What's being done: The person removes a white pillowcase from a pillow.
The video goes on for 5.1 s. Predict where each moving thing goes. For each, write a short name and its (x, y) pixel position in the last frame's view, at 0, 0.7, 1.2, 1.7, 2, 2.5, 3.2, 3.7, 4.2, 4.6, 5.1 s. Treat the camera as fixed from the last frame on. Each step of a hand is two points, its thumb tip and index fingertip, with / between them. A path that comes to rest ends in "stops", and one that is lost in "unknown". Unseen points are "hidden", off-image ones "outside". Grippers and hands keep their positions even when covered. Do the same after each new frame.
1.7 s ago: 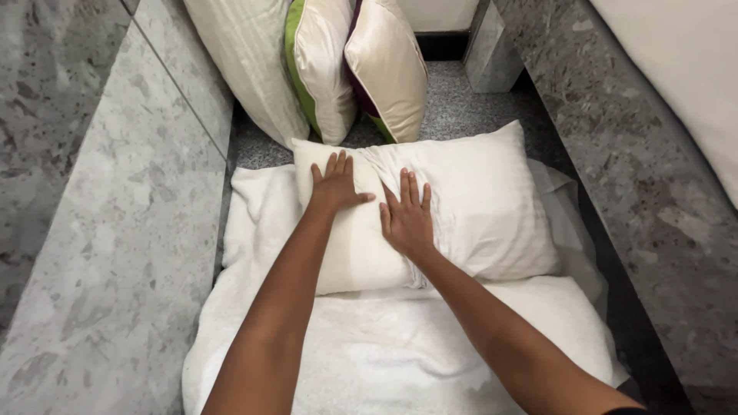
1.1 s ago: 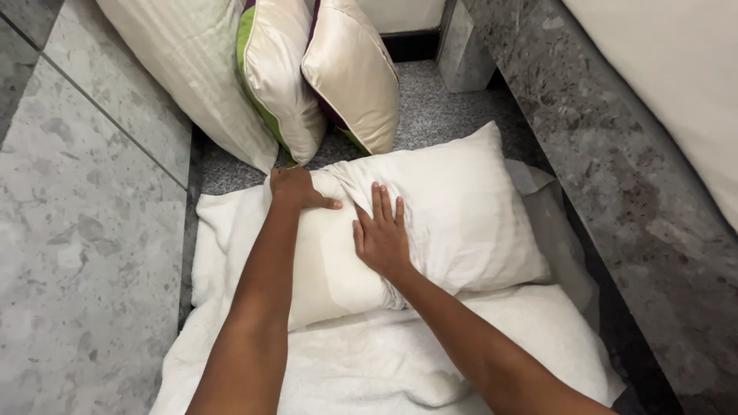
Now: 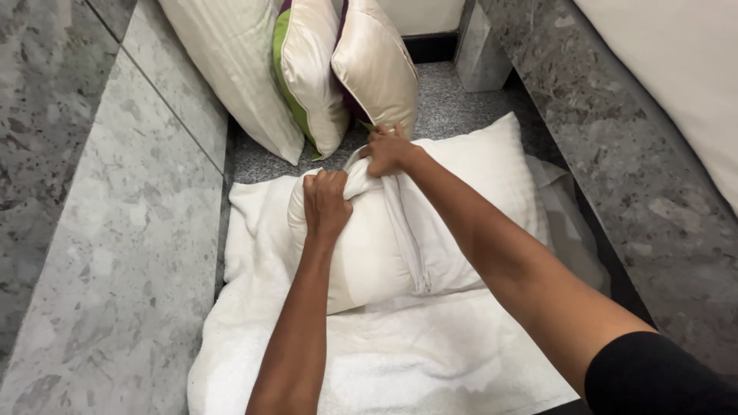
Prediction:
white pillowcase: (470, 184) (476, 187) (479, 190) (484, 215) (486, 219) (490, 218) (493, 218) (491, 215) (491, 209) (498, 203) (497, 201)
cream bed pillow: (406, 217) (407, 219) (407, 221) (415, 223) (417, 223) (420, 225) (420, 224) (422, 220) (425, 214) stops
left hand: (340, 194)/(344, 189) (338, 195)/(342, 185) (334, 193)/(339, 186) (347, 189)/(325, 166) (380, 211)/(377, 190) (345, 234)/(318, 208) (407, 269)/(381, 217) (383, 266)/(403, 228) (378, 253)/(389, 225) (367, 243)/(384, 224) (390, 270)/(396, 224)
right hand: (377, 173)/(360, 159) (389, 173)/(375, 155) (405, 169)/(398, 154) (399, 233)/(407, 190) (399, 227)/(406, 192) (407, 233)/(413, 196) (411, 245)/(419, 206) (410, 259)/(407, 222) (409, 260)/(407, 224) (451, 247)/(437, 209) (442, 254)/(436, 212)

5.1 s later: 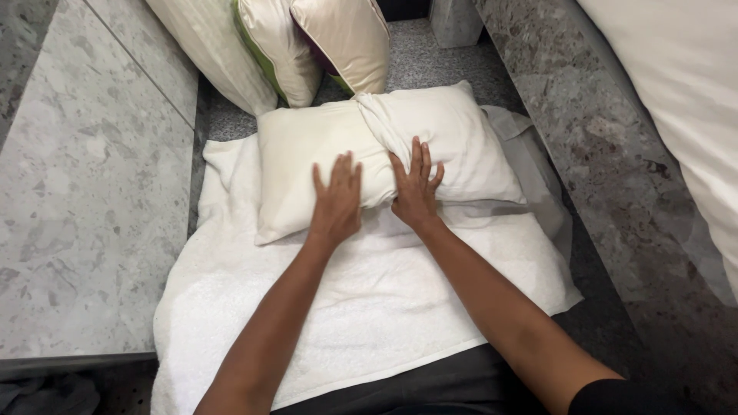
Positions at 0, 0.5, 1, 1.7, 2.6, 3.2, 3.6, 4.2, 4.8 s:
white pillowcase: (447, 141) (445, 140) (449, 142) (440, 153) (434, 157) (438, 157) (442, 152) (445, 134) (438, 165)
cream bed pillow: (378, 153) (379, 154) (376, 153) (372, 167) (374, 171) (376, 174) (376, 173) (367, 179) (364, 186)
left hand: (349, 206)/(352, 162) (363, 193)/(370, 191) (349, 180)/(356, 181) (373, 227)/(372, 222) (357, 124)/(350, 114) (361, 133)/(330, 122) (364, 143)/(350, 114) (366, 149)/(343, 136) (359, 144)/(340, 142)
right hand: (401, 194)/(392, 153) (397, 195)/(389, 157) (416, 192)/(398, 150) (386, 175)/(379, 157) (390, 180)/(375, 156) (393, 183)/(381, 152) (381, 173)/(378, 140) (349, 125)/(351, 130) (382, 119)/(371, 116)

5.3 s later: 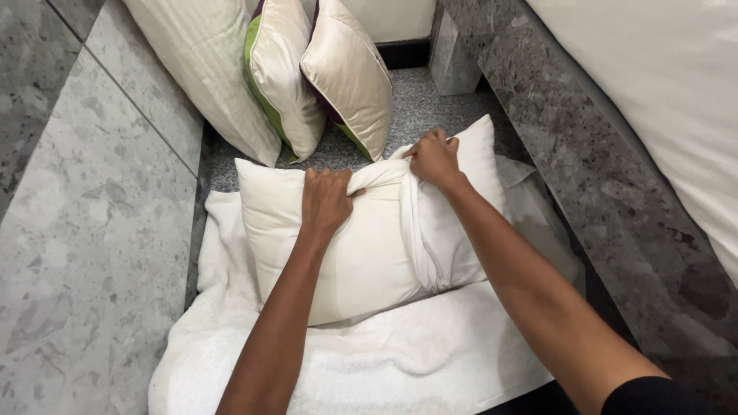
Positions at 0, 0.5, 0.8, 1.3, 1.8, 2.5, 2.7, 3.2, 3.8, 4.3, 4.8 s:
white pillowcase: (444, 213) (458, 206) (463, 210) (460, 206) (460, 198) (460, 178) (461, 177) (456, 175) (446, 177) (437, 177) (436, 173)
cream bed pillow: (369, 233) (378, 219) (381, 224) (383, 218) (378, 211) (378, 208) (376, 207) (374, 207) (371, 207) (364, 208) (358, 208)
left hand: (362, 187)/(348, 188) (377, 217)/(366, 188) (407, 280)/(388, 211) (376, 247)/(385, 213) (368, 232)/(382, 208) (381, 250)/(386, 204) (414, 254)/(426, 222) (397, 231)/(401, 232) (424, 248)/(423, 228) (401, 231)/(407, 229) (397, 231)/(404, 232)
right hand: (418, 161)/(405, 157) (398, 217)/(400, 178) (404, 231)/(403, 191) (410, 250)/(393, 211) (422, 248)/(405, 201) (437, 240)/(428, 190) (432, 242)/(426, 191) (444, 242)/(430, 187) (448, 226)/(475, 181) (449, 225)/(463, 187) (449, 225)/(469, 221)

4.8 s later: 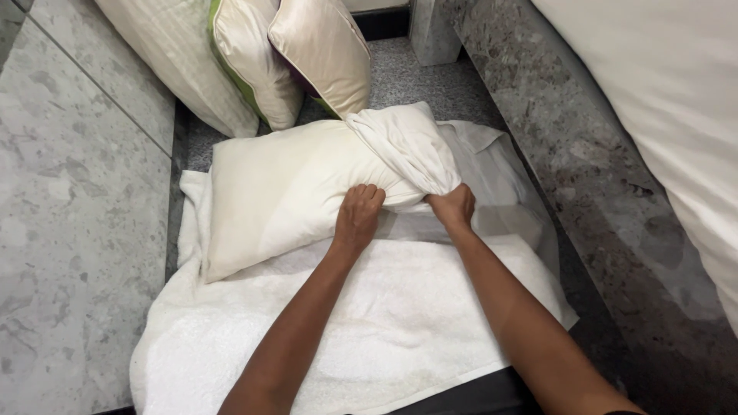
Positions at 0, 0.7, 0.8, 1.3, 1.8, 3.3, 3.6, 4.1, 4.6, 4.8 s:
white pillowcase: (412, 144) (414, 143) (415, 143) (421, 140) (416, 137) (428, 150) (427, 147) (427, 137) (428, 124) (448, 98)
left hand: (371, 203)/(378, 204) (370, 205)/(378, 206) (372, 206)/(378, 207) (368, 213)/(374, 214) (376, 222)/(380, 223) (362, 164)/(339, 135) (364, 177)/(333, 138) (367, 178)/(338, 144) (365, 165)/(339, 151) (361, 163)/(336, 152)
right hand: (426, 197)/(446, 192) (450, 194)/(454, 182) (451, 193)/(457, 181) (469, 181)/(466, 174) (453, 176)/(455, 143) (384, 152)/(385, 147) (372, 159)/(383, 132) (402, 136)/(402, 134) (431, 118)/(432, 114) (461, 92)/(463, 84)

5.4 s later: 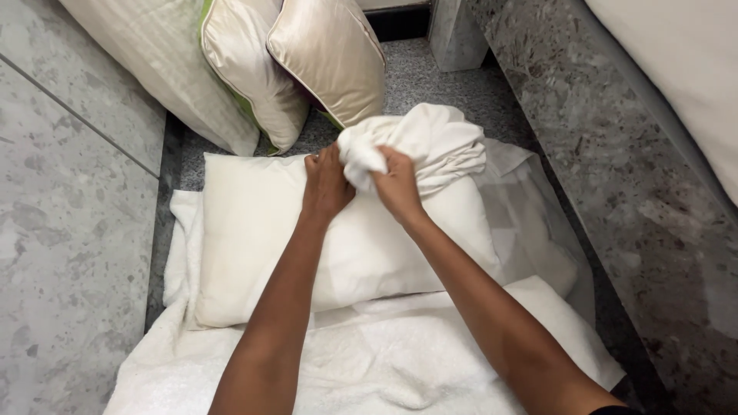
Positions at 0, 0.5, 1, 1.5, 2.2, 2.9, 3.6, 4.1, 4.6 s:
white pillowcase: (417, 148) (408, 165) (408, 160) (398, 142) (376, 179) (360, 166) (360, 167) (346, 166) (358, 192)
left hand: (357, 178)/(342, 139) (365, 183)/(368, 162) (364, 182)/(368, 162) (368, 186)/(369, 162) (363, 182)/(351, 164) (288, 191)/(289, 186) (307, 195)/(292, 182) (276, 198)/(272, 163) (280, 194)/(283, 167)
right hand: (374, 158)/(369, 142) (442, 151)/(468, 131) (458, 139)/(462, 131) (430, 127)/(435, 116) (392, 171)/(404, 165) (388, 163)/(404, 143) (407, 158)/(422, 146) (444, 121)/(443, 124) (379, 188)/(406, 194)

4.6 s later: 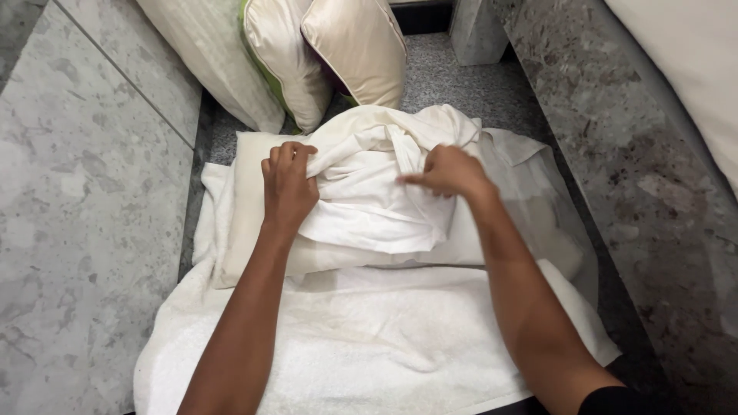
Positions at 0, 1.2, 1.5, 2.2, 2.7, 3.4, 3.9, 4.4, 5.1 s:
white pillowcase: (381, 179) (380, 176) (380, 183) (378, 182) (371, 192) (371, 184) (374, 192) (372, 187) (346, 238)
left hand: (308, 176)/(312, 151) (310, 187)/(318, 177) (310, 186)/(316, 187) (319, 171)/(316, 169) (288, 159)/(297, 179) (274, 158)/(276, 149) (321, 177)/(291, 166) (353, 199)/(350, 163) (306, 181)/(317, 199)
right hand: (401, 176)/(426, 184) (433, 198)/(451, 192) (424, 218)/(451, 222) (430, 155)/(436, 161) (442, 147)/(438, 169) (474, 143)/(458, 126) (425, 171)/(439, 174) (378, 205)/(357, 195) (356, 247)/(342, 218)

